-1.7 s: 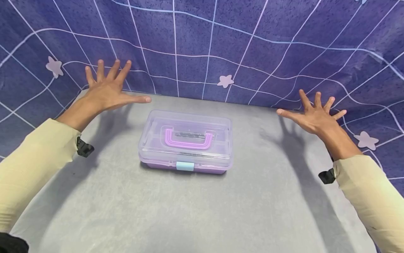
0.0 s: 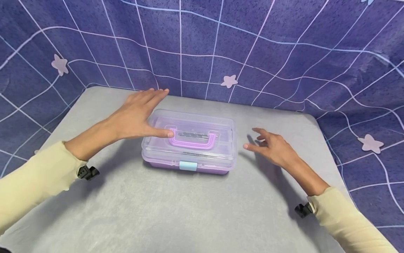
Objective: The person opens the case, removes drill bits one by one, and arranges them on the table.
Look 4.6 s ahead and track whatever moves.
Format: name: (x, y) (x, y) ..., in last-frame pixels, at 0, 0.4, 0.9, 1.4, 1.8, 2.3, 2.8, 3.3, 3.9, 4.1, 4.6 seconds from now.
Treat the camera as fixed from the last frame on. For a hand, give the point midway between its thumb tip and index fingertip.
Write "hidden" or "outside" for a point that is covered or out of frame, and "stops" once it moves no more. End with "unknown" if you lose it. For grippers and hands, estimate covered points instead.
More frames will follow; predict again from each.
left hand: (165, 111) (167, 119) (168, 123) (171, 129) unknown
right hand: (244, 135) (234, 150) (230, 169) (220, 179) (210, 178) (197, 174) (192, 173) (190, 169) (188, 169) (188, 170) (189, 173)

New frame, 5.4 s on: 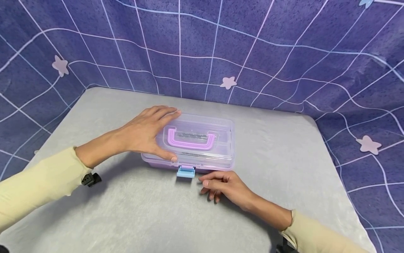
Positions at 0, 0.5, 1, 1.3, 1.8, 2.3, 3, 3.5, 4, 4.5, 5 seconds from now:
purple plastic case with clear lid: (187, 143) (188, 144) (188, 144) (188, 144) (188, 144) (188, 143) (188, 143) (188, 141) (189, 139) (189, 138) (190, 135)
left hand: (174, 135) (173, 131) (164, 124) (159, 122) (152, 129) (149, 133) (150, 133) (149, 124) (152, 112) (151, 104) (156, 88)
right hand: (198, 182) (206, 179) (220, 161) (236, 142) (235, 143) (229, 145) (228, 144) (229, 136) (230, 128) (234, 119) (234, 109)

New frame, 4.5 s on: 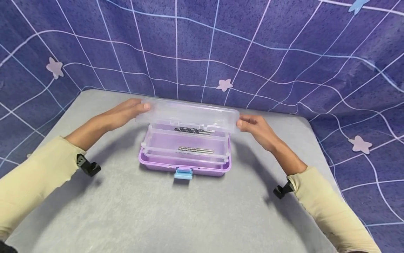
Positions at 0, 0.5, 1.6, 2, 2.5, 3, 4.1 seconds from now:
left hand: (148, 106) (153, 91) (159, 85) (156, 87) (152, 91) (151, 92) (153, 104)
right hand: (230, 121) (230, 111) (229, 99) (230, 99) (229, 106) (229, 106) (225, 110)

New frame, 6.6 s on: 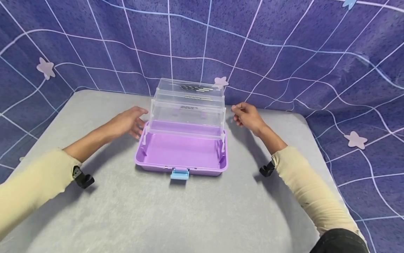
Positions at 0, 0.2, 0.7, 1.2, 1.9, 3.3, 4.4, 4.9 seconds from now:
dark twist drill bit: (198, 87) (198, 87) (198, 87) (198, 87) (198, 87) (202, 89) (203, 88) (208, 84)
left hand: (141, 111) (143, 112) (150, 136) (149, 139) stops
right hand: (228, 109) (228, 106) (225, 96) (220, 88) (208, 88) (206, 91) (209, 91) (214, 86)

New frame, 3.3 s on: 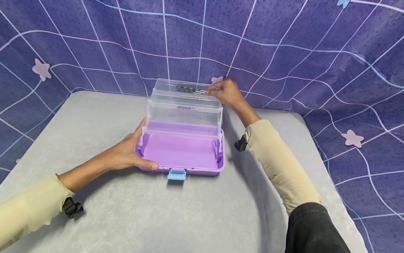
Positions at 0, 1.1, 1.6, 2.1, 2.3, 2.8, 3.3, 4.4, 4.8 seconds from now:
dark twist drill bit: (194, 89) (197, 89) (204, 85) (214, 85) (222, 85) (239, 88) (248, 100) (244, 111) (245, 111)
right hand: (203, 91) (206, 91) (210, 86) (221, 85) (228, 86) (247, 88) (253, 101) (249, 112) (249, 113)

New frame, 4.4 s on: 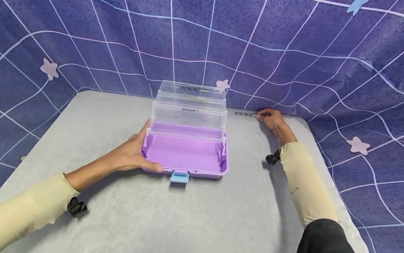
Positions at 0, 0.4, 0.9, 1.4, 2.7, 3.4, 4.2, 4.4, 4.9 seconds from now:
right hand: (253, 116) (253, 116) (252, 115) (248, 112) (215, 90) (206, 92) stops

